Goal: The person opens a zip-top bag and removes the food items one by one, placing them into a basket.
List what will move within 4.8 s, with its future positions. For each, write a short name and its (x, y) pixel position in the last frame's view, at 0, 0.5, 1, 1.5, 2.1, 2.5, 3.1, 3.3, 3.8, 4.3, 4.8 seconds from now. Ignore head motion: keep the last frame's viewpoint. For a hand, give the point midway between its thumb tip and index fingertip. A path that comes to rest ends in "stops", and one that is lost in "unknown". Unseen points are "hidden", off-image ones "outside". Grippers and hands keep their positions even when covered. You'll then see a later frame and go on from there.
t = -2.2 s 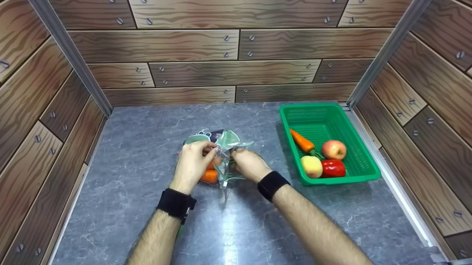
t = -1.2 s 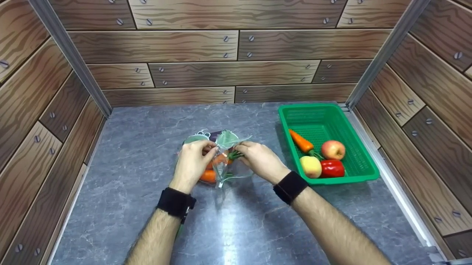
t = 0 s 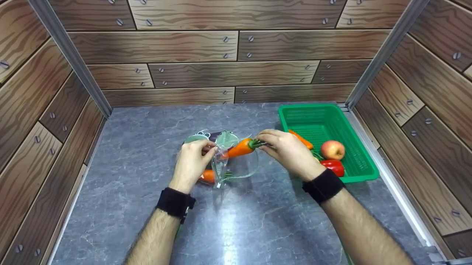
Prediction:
orange carrot with green top: (240, 149) (250, 142) (262, 135) (277, 127) (292, 119) (304, 115) (313, 118) (317, 120) (313, 131) (310, 137) (309, 139)
right hand: (264, 148) (276, 142) (292, 136) (310, 127) (326, 121) (335, 119) (340, 122) (341, 124) (337, 132) (333, 138) (330, 146)

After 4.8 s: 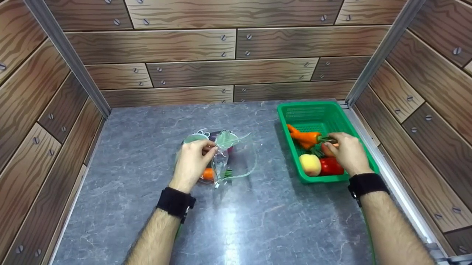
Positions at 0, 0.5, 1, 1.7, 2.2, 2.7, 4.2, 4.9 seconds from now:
right hand: (330, 143) (326, 150) (322, 156) (318, 143) (304, 138) (284, 140) (239, 163) (237, 170)

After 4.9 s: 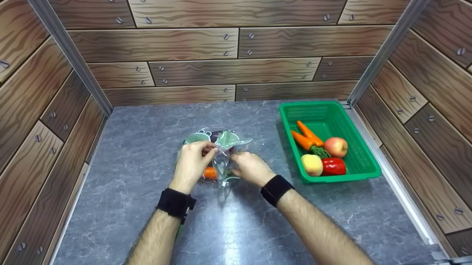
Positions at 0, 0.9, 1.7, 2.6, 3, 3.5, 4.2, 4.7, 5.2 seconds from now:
orange carrot with green top: (210, 173) (210, 172) (213, 167) (218, 163) (226, 162) (236, 155) (250, 145) (261, 140) (273, 133)
right hand: (239, 170) (237, 179) (240, 171) (245, 161) (250, 158) (260, 152) (277, 144) (291, 138) (306, 133)

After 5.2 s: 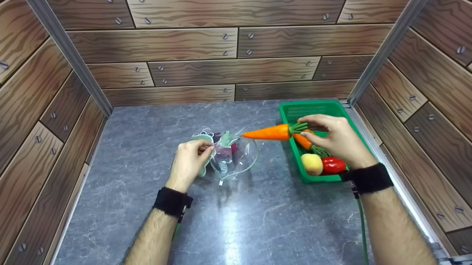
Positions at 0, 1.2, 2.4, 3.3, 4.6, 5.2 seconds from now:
orange carrot with green top: (272, 132) (304, 114) (312, 126) (309, 136) stops
right hand: (305, 132) (336, 119) (333, 128) (330, 144) (301, 130) (273, 138)

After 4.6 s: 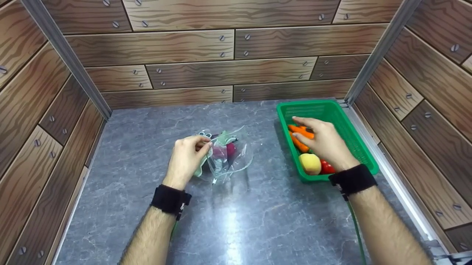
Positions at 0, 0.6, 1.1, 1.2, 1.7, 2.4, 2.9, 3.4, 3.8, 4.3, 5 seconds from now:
right hand: (298, 130) (271, 138) (249, 149) (245, 151) (236, 155) (239, 155) (238, 157) (235, 155) (238, 156) (237, 155) (237, 152)

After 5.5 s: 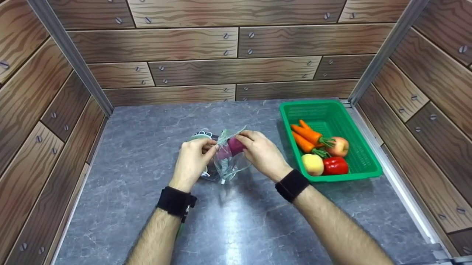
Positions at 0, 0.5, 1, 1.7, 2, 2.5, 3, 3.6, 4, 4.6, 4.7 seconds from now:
purple sweet potato: (232, 147) (241, 142) (253, 133) (276, 118) (289, 112) (312, 107) (326, 114) (332, 125) (330, 129) (326, 128) (326, 128)
right hand: (247, 146) (258, 141) (271, 133) (297, 120) (312, 115) (333, 111) (346, 117) (351, 127) (349, 132) (343, 133) (340, 130)

